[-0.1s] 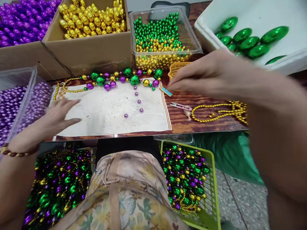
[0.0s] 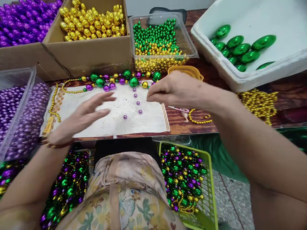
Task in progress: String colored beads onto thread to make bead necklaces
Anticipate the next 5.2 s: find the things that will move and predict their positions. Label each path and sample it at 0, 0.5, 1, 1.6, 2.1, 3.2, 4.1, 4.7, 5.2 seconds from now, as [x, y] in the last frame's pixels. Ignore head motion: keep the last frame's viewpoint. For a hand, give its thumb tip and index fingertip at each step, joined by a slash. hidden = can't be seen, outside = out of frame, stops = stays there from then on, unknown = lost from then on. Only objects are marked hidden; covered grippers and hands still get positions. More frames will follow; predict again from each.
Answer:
pink thread snips: [180, 111] [180, 111] [180, 111] [180, 111] [176, 106] [191, 126] [187, 123] [188, 121] [147, 124]
small purple bead: [141, 112] [141, 112] [138, 102] [137, 98] [136, 95] stops
thin white thread: [146, 99] [143, 110] hidden hidden [129, 97] [135, 98] [128, 104] [123, 109] [121, 113]
left hand: [111, 110]/[113, 96] [134, 117]/[133, 122] [128, 118]/[129, 121] [129, 94]/[129, 96] [128, 95]/[129, 98] [127, 95]/[130, 96] [123, 99]/[125, 99] [119, 105]/[120, 107] [118, 108]/[119, 111]
right hand: [151, 97]/[152, 101] [150, 99]/[151, 102] [139, 102]/[138, 101] [131, 90]/[129, 90] [182, 109]/[180, 107] [194, 129]/[194, 126] [189, 125]/[189, 121] [188, 123]/[189, 120] [149, 125]/[147, 121]

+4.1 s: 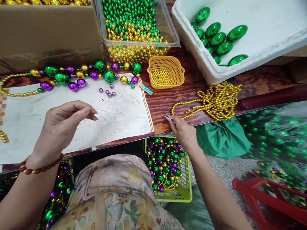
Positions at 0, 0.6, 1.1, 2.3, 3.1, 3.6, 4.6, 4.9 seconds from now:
pink thread snips: [169, 119] [171, 116] [130, 128] [145, 97] [150, 97] stops
thin white thread: [99, 115] [95, 118] [94, 122] [97, 129] [113, 127] [125, 132] [138, 120] [144, 116]
left hand: [90, 110]/[93, 110] [90, 113]/[92, 115] [89, 117]/[92, 119] [92, 124]/[94, 127] [107, 120]/[108, 123] [121, 123]/[122, 126] [131, 124]/[133, 124] [133, 98]/[135, 99]
right hand: [172, 122]/[172, 117] [170, 119]/[171, 116] [131, 130]/[129, 124] [144, 102]/[145, 101] [145, 137]/[148, 140] [139, 136]/[130, 139] [146, 112]/[143, 113] [146, 115]/[143, 116]

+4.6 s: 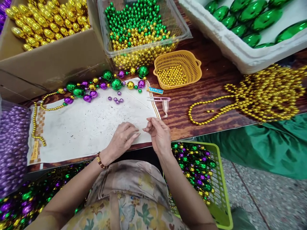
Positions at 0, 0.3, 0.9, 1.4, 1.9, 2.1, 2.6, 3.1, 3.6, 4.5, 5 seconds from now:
long thin beading needle: [141, 104] [144, 103] [150, 100] [109, 136] [105, 149] [100, 154] [91, 162] [84, 165] stops
thin white thread: [143, 127] [149, 122] [151, 124] [128, 140] [112, 153] [108, 154] [96, 162] [84, 163] [82, 166] [85, 165] [86, 163]
left hand: [137, 131]/[139, 131] [140, 104]/[143, 104] [147, 98]/[148, 101] [115, 127]/[117, 125] [105, 151]/[111, 144] [98, 158]/[106, 147] [88, 169]/[98, 154] [83, 172]/[93, 158] [83, 174]/[94, 160] [85, 173]/[92, 162] [85, 173]/[93, 161]
right hand: [151, 118]/[148, 120] [151, 122]/[149, 122] [150, 123]/[151, 126] [129, 137]/[130, 138] [112, 153]/[117, 153] [109, 156]/[113, 155] [96, 162]/[101, 163] [87, 165]/[87, 168] [86, 168]/[86, 172] [88, 167]/[88, 170] [90, 165]/[89, 170]

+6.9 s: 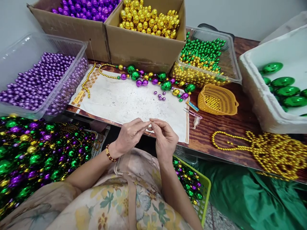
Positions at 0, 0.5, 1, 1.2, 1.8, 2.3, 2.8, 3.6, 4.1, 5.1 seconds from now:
pink thread snips: [193, 113] [193, 113] [193, 113] [193, 113] [193, 113] [193, 113] [193, 113] [204, 119] [203, 136] [194, 117]
long thin beading needle: [149, 123] [149, 121] [149, 121] [151, 122] [154, 123] [158, 127] [159, 130] [179, 125] [183, 128] [185, 123]
thin white thread: [151, 121] [150, 120] [151, 121] [152, 120] [154, 122] [158, 126] [160, 128] [173, 131] [185, 130] [185, 123]
left hand: [146, 126]/[154, 123] [143, 124]/[151, 121] [145, 123]/[151, 125] [145, 124]/[152, 125] [154, 127]/[156, 126] [159, 130]/[159, 131] [160, 131]/[160, 133] [181, 125]/[179, 128] [184, 128]/[183, 132] [186, 124]/[183, 127]
right hand: [153, 124]/[151, 124] [159, 119]/[150, 124] [153, 121]/[152, 124] [154, 120]/[153, 123] [159, 116]/[157, 120] [162, 124]/[160, 124] [172, 121]/[169, 123] [203, 122]/[198, 119] [199, 140]/[192, 138] [194, 121]/[194, 118]

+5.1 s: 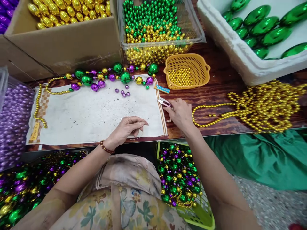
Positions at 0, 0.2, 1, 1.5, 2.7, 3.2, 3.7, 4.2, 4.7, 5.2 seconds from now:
long thin beading needle: [146, 121] [143, 116] [138, 120] [140, 120] [134, 119] stops
thin white thread: [146, 121] [144, 116] [140, 120] [142, 119] [135, 124] [134, 125] [135, 126] [135, 127] [135, 128] [135, 125]
left hand: [146, 123]/[147, 125] [144, 118]/[146, 119] [141, 121]/[141, 125] [139, 123]/[142, 123] [132, 121]/[136, 120] [131, 121]/[135, 119] [131, 121]/[135, 119] [131, 121]/[136, 120] [132, 122]/[136, 120] [131, 123]/[137, 122]
right hand: [165, 107]/[166, 103] [158, 108]/[157, 107] [141, 117]/[143, 119] [142, 114]/[142, 116] [135, 121]/[134, 126] [134, 120]/[134, 124] stops

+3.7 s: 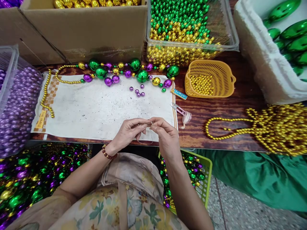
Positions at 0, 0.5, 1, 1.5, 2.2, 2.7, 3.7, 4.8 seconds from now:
long thin beading needle: [150, 123] [151, 123] [151, 123] [151, 124] [141, 120] [138, 125] [172, 137] [144, 109]
thin white thread: [152, 131] [152, 132] [152, 133] [152, 130] [195, 147] [170, 152] [171, 145] [155, 128]
small green bead: [164, 90] [164, 90] [164, 90] [164, 90] [164, 90] [164, 90] [166, 87] [126, 87]
left hand: [148, 125]/[152, 123] [149, 126]/[152, 124] [149, 127]/[152, 124] [147, 127]/[153, 127] [137, 121]/[142, 119] [133, 128]/[135, 129] [165, 89]/[168, 89] [124, 83]/[130, 82]

